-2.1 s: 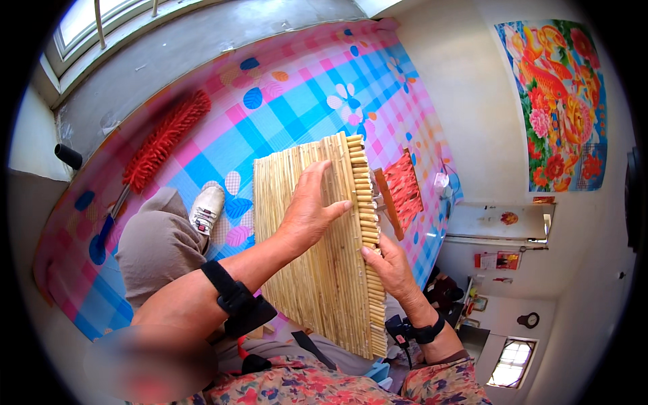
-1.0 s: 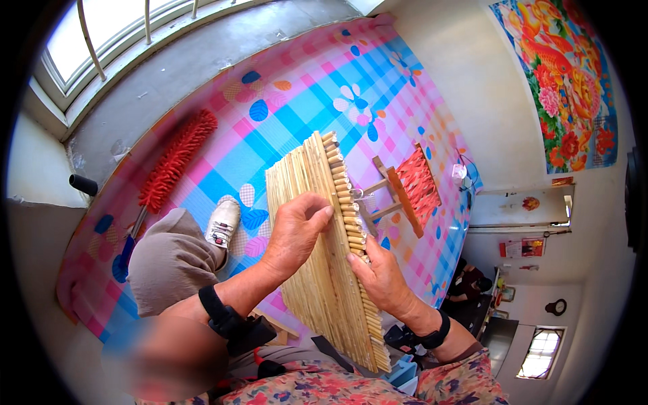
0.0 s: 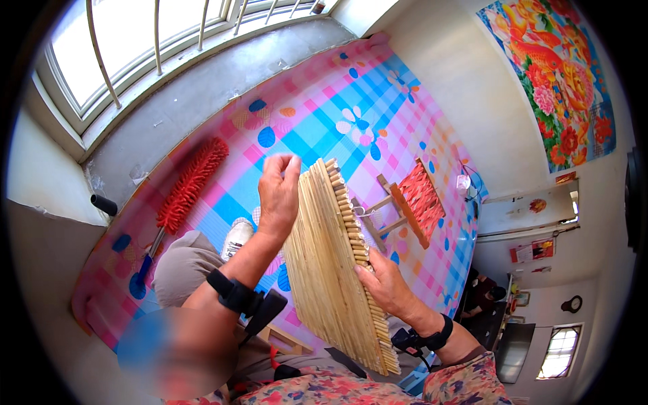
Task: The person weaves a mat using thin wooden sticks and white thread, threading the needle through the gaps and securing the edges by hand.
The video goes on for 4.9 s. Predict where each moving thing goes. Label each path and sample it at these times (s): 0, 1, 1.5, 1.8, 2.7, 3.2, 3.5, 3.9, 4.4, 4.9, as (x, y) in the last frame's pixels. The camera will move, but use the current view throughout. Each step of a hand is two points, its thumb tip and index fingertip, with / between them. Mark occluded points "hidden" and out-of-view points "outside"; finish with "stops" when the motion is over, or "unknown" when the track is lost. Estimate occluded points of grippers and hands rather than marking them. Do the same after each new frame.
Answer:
woven stick mat: (329, 265) (335, 272) (332, 271) (333, 272) (352, 273) (348, 270) stops
left hand: (301, 160)/(304, 164) (356, 163)/(353, 184) (350, 163)/(348, 183) (350, 163)/(348, 181) (374, 174)/(377, 181) (365, 174)/(370, 176) (362, 177)/(363, 179) stops
right hand: (357, 269)/(355, 249) (379, 239)/(376, 233) (374, 245)/(372, 239) (372, 244)/(371, 237) (407, 241)/(401, 234) (399, 240)/(393, 233) (395, 241)/(390, 233) (392, 243)/(387, 233) stops

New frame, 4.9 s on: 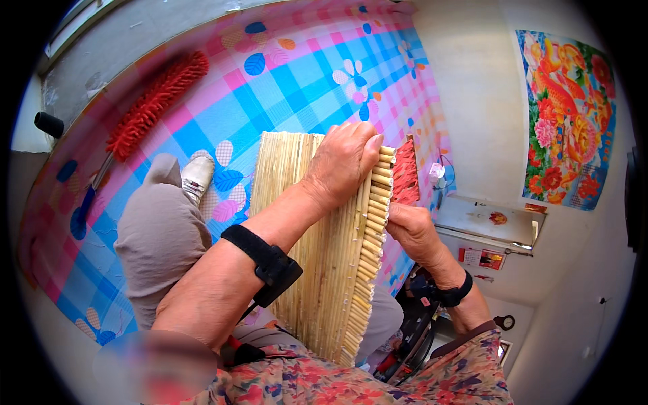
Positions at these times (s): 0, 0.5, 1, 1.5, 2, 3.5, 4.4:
woven stick mat: (324, 241) (326, 241) (354, 244) (401, 274) (358, 378) (288, 356) (267, 303)
left hand: (374, 139)/(372, 143) (388, 148)/(384, 145) (488, 217)/(468, 199) (512, 274)/(503, 255) outside/(361, 387) unknown
right hand: (380, 223)/(380, 217) (393, 218)/(393, 208) (445, 261)/(437, 233) (455, 296)/(452, 270) (352, 371)/(354, 362) (264, 393)/(276, 379) (244, 385)/(244, 366)

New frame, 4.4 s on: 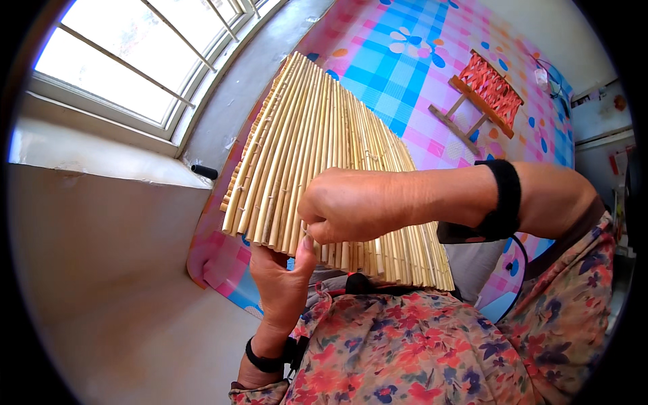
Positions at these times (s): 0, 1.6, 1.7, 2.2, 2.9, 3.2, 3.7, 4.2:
woven stick mat: (329, 167) (320, 171) (322, 170) (325, 170) (334, 163) (345, 162) (343, 157) (327, 166)
long metal needle: hidden (358, 181) (393, 196) outside hidden hidden hidden hidden
white thread: hidden (321, 203) (331, 196) (401, 171) (448, 154) (459, 160) (458, 144) (341, 201)
left hand: (308, 236)/(282, 214) (300, 227)/(286, 212) (294, 233)/(281, 216) (287, 236)/(274, 216) (281, 239)/(271, 218) (284, 224)/(271, 201) (270, 225)/(261, 207) (288, 227)/(277, 202)
right hand: (319, 231)/(329, 228) (395, 194)/(407, 184) (384, 180)/(399, 184) (528, 24)/(506, 34) unknown

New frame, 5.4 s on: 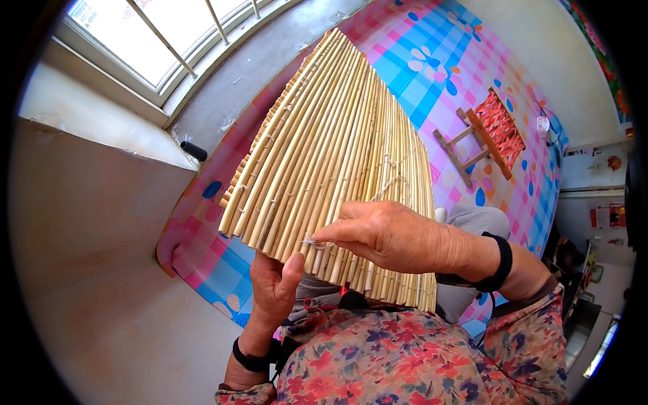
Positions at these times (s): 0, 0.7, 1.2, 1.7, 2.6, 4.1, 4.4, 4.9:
woven stick mat: (334, 172) (335, 167) (340, 162) (377, 182) (407, 182) (398, 155) stops
left hand: (298, 257)/(284, 223) (309, 255)/(294, 224) (278, 181)/(275, 142) (336, 133)/(346, 96) (454, 142)/(454, 98) (449, 134)/(446, 99) unknown
right hand: (335, 249)/(323, 242) (328, 261)/(329, 251) (360, 204)/(356, 206) (407, 169)/(394, 169) (480, 180)/(472, 172) (478, 184)/(471, 173) (475, 183)/(469, 171) (474, 180)/(466, 172)

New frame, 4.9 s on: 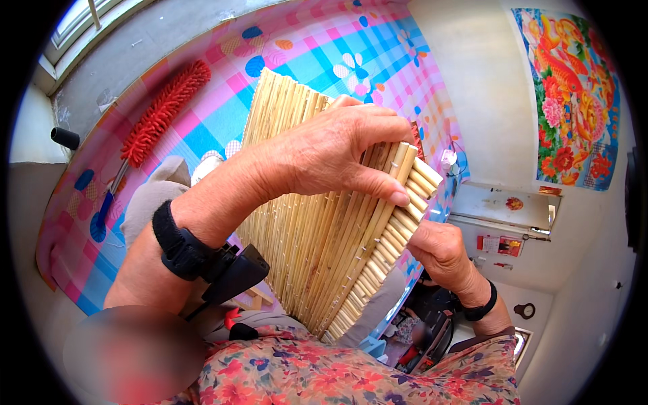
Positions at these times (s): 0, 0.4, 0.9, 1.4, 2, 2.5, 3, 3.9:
woven stick mat: (327, 210) (325, 208) (324, 208) (328, 209) (323, 209) (328, 200) (372, 235) (369, 259)
right hand: (405, 244)/(401, 239) (403, 243)/(401, 239) (389, 241)/(388, 230) (397, 233)/(391, 221) (384, 212)/(375, 174) (371, 239)/(402, 190) (400, 229)/(417, 207) (390, 249)/(394, 242)

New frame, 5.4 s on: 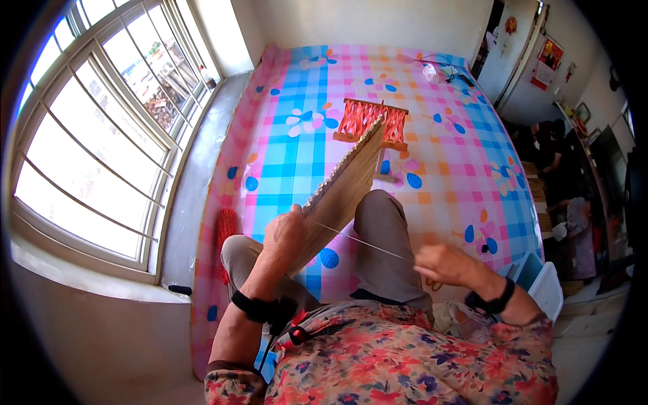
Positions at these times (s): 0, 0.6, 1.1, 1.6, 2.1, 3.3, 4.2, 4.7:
woven stick mat: (339, 197) (352, 218) (353, 220) (358, 222) (354, 222) (357, 220) (353, 212) (349, 212)
white thread: (362, 243) (362, 263) (359, 268) (355, 262) (356, 264) (390, 270) (357, 246) (367, 251)
left hand: (301, 224)/(295, 218) (343, 276)/(335, 246) (330, 254)/(330, 241) (338, 254)/(337, 253) (333, 249)/(333, 254) (337, 242)/(342, 238) (337, 254)/(345, 234) (344, 252)/(351, 238)
right hand: (418, 270)/(423, 267) (379, 266)/(374, 242) (369, 282)/(368, 280) (375, 283)/(372, 280) (375, 285)/(372, 281) (437, 284)/(436, 284) (373, 259)/(372, 252) (387, 265)/(388, 264)

